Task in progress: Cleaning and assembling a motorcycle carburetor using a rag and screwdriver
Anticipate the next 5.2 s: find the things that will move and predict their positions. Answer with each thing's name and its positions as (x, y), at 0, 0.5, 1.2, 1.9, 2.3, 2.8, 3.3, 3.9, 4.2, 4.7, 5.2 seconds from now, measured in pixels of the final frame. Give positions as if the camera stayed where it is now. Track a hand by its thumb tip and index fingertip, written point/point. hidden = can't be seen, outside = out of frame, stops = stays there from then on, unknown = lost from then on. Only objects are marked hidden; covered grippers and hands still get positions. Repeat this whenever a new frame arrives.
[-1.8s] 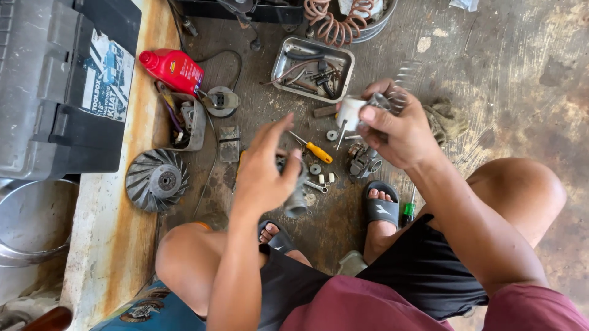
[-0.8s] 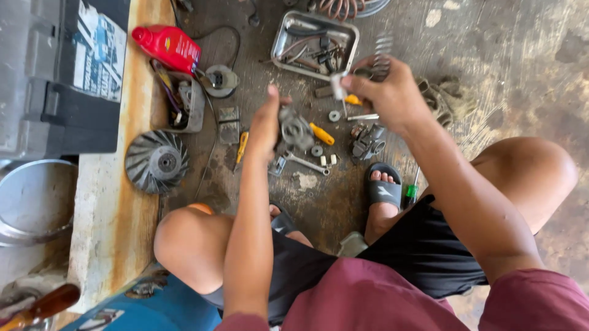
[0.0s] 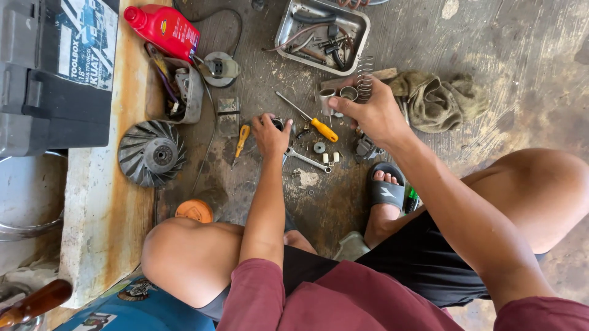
grey metal carburetor body: (277, 126) (266, 145) stops
matte silver cylindrical throttle slide: (328, 101) (322, 104) (285, 117) (308, 116) (318, 118) (331, 116) (361, 97) (366, 95) (361, 103) (351, 127) (327, 123)
shiny metal cylindrical throttle slide: (348, 94) (343, 94) (357, 98) (355, 97) (336, 105) (320, 107) (306, 108) (327, 136) (314, 123) (317, 149) (307, 146)
thin wire coil spring: (364, 77) (357, 78) (376, 77) (379, 73) (366, 87) (345, 98) (383, 79) (390, 76) (390, 81) (383, 118) (355, 109)
thin metal jet needle: (330, 120) (327, 123) (289, 137) hidden hidden hidden (353, 124) (358, 120) (352, 131) hidden hidden
left hand: (291, 124)/(272, 119) (306, 89)/(325, 79) (273, 106)/(288, 100) (325, 128)/(312, 96) (322, 118)/(322, 99) (292, 117)/(323, 92) (302, 112)/(299, 94) (337, 143)/(330, 116) (310, 129)/(312, 94) (346, 145)/(333, 125) (340, 139)/(321, 102)
right hand: (331, 101)/(343, 90) (323, 99)/(337, 91) (363, 84)/(358, 81) (359, 95)/(355, 76) (340, 117)/(352, 97) (325, 131)/(335, 116) (365, 102)/(366, 95) (365, 97)/(368, 84) (367, 106)/(364, 85) (345, 150)/(350, 110) (329, 148)/(333, 113)

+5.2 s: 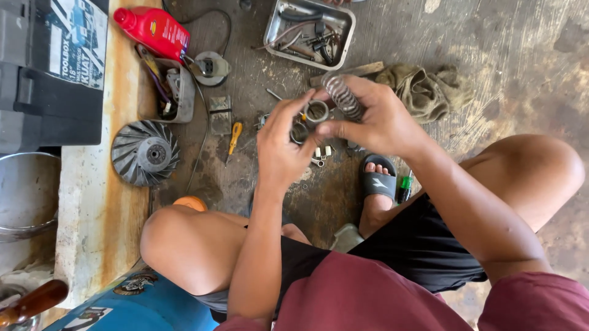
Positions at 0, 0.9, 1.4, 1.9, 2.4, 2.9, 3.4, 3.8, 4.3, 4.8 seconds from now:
matte silver cylindrical throttle slide: (317, 111) (299, 130) (306, 124) (296, 123) (222, 138) outside hidden hidden hidden hidden
shiny metal cylindrical throttle slide: (298, 133) (277, 145) (289, 141) (285, 142) (223, 163) (4, 232) hidden hidden hidden hidden
thin wire coil spring: (342, 97) (319, 88) hidden hidden hidden hidden hidden hidden hidden hidden
left hand: (329, 127)/(310, 90) (304, 132)/(303, 109) (313, 137)/(308, 107) (310, 136)/(299, 104) (248, 151)/(227, 125) (28, 212)/outside unknown
right hand: (319, 135)/(322, 101) (314, 86)/(312, 79) (326, 112)/(321, 101) (307, 126)/(300, 111) (227, 149)/(214, 132) outside unknown

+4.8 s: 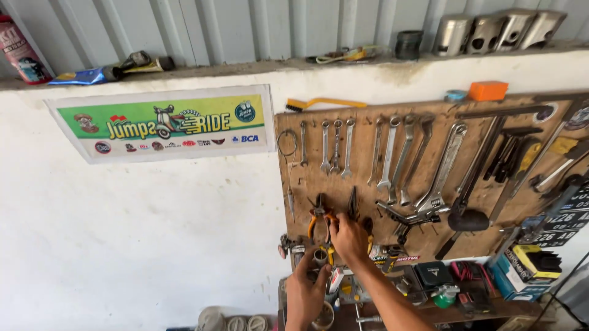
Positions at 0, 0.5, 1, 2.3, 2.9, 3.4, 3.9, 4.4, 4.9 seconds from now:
matte silver cylindrical throttle slide: (320, 256) (355, 300) outside outside outside outside stops
shiny metal cylindrical throttle slide: (313, 275) (348, 326) outside outside outside outside stops
orange-handled pliers: (319, 217) (374, 260) outside outside outside outside outside outside outside
left hand: (327, 270)/(320, 251) (367, 314)/(357, 297) outside outside outside outside stops
right hand: (333, 221)/(339, 218) (375, 262)/(377, 260) outside outside outside outside outside outside outside

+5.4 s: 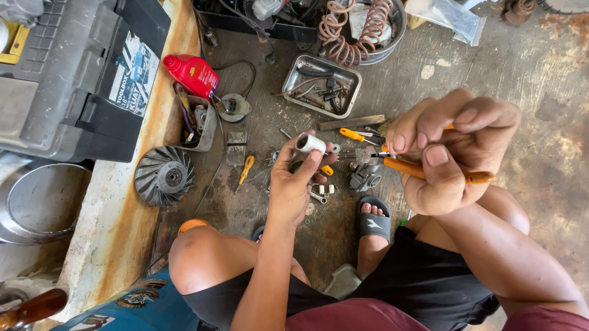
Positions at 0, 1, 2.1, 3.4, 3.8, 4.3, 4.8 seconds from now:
matte silver cylindrical throttle slide: (310, 144) (312, 148) (255, 145) (284, 145) (286, 135) (303, 130) (307, 126)
shiny metal cylindrical throttle slide: (298, 165) (297, 168) (249, 167) (273, 165) (268, 156) (283, 153) (289, 149)
orange-handled pliers: (405, 161) (424, 151) (310, 186) (318, 202) (327, 220) stops
left hand: (317, 157)/(311, 134) (319, 162)/(311, 136) (268, 153)/(258, 141) (295, 156)/(286, 141) (291, 146)/(286, 129) (302, 140)/(305, 123) (307, 135)/(311, 116)
right hand: (435, 144)/(466, 122) (441, 150)/(410, 156) (307, 195)/(309, 197) (298, 218)/(310, 221) (305, 173)/(303, 164) (359, 142)/(354, 143) (350, 151)/(342, 134)

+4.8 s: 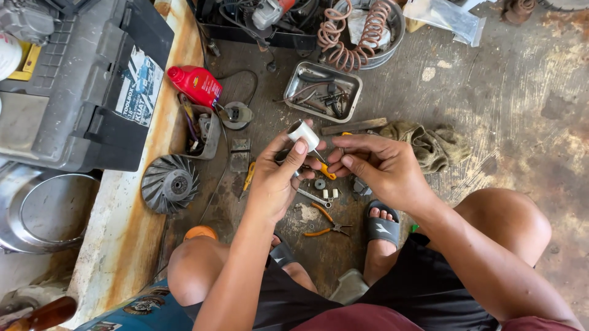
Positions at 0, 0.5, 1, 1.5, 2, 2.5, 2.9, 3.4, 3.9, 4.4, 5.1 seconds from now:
matte silver cylindrical throttle slide: (303, 135) (332, 162) (332, 158) (323, 150) (323, 149) (323, 147) (335, 155) (345, 164) (321, 151) (332, 162) (339, 178)
shiny metal cylindrical throttle slide: (285, 157) (305, 173) (306, 175) (302, 171) (302, 170) (301, 168) (309, 174) (320, 181) (306, 175) (316, 184) (323, 194)
thin metal jet needle: (320, 157) (334, 159) (335, 152) hidden hidden hidden (337, 149) (353, 154) (367, 150) (359, 154) (357, 158)
left hand: (302, 143)/(306, 125) (341, 177)/(339, 143) (341, 172)/(337, 136) (330, 164)/(326, 130) (330, 164)/(328, 133) (330, 164)/(328, 137) (340, 174)/(336, 148) (349, 178)/(344, 149) (331, 166)/(325, 144) (348, 175)/(329, 149) (353, 178)/(336, 160)
right hand: (346, 159)/(337, 142) (334, 162)/(339, 154) (336, 160)/(341, 158) (340, 164)/(341, 162) (338, 161)/(337, 163) (337, 170)/(339, 169) (367, 141)/(358, 134) (365, 142)/(360, 138) (382, 133)/(373, 132) (374, 148)/(358, 141) (359, 152)/(358, 160)

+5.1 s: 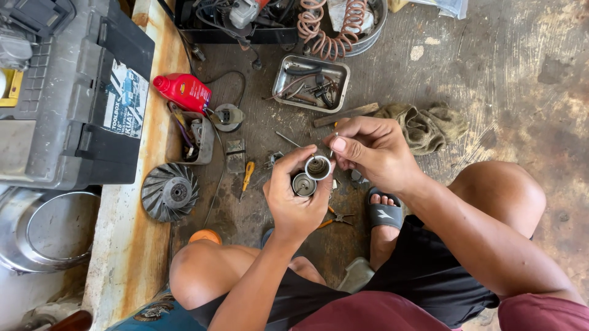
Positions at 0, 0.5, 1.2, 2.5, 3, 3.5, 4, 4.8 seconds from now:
matte silver cylindrical throttle slide: (318, 167) (310, 168) (315, 168) (305, 140) (308, 131) (304, 129) hidden hidden
shiny metal cylindrical throttle slide: (304, 185) (299, 185) (302, 184) (293, 157) (297, 140) (301, 124) (305, 111) (321, 168)
thin metal jet needle: (334, 145) (331, 146) (332, 143) (372, 123) (364, 129) (378, 118) (395, 104) (329, 163)
left hand: (332, 165)/(311, 150) (329, 166)/(307, 150) (331, 165)/(313, 148) (319, 153)/(311, 127) (313, 139)/(310, 127) (302, 137)/(303, 127) (316, 116)/(319, 99) (328, 175)/(338, 141)
right hand: (335, 139)/(336, 147) (353, 130)/(337, 133) (331, 149)/(332, 148) (385, 110)/(379, 108) (370, 121)/(367, 117) (369, 132)/(363, 126) (417, 101)/(412, 91) (341, 169)/(331, 160)

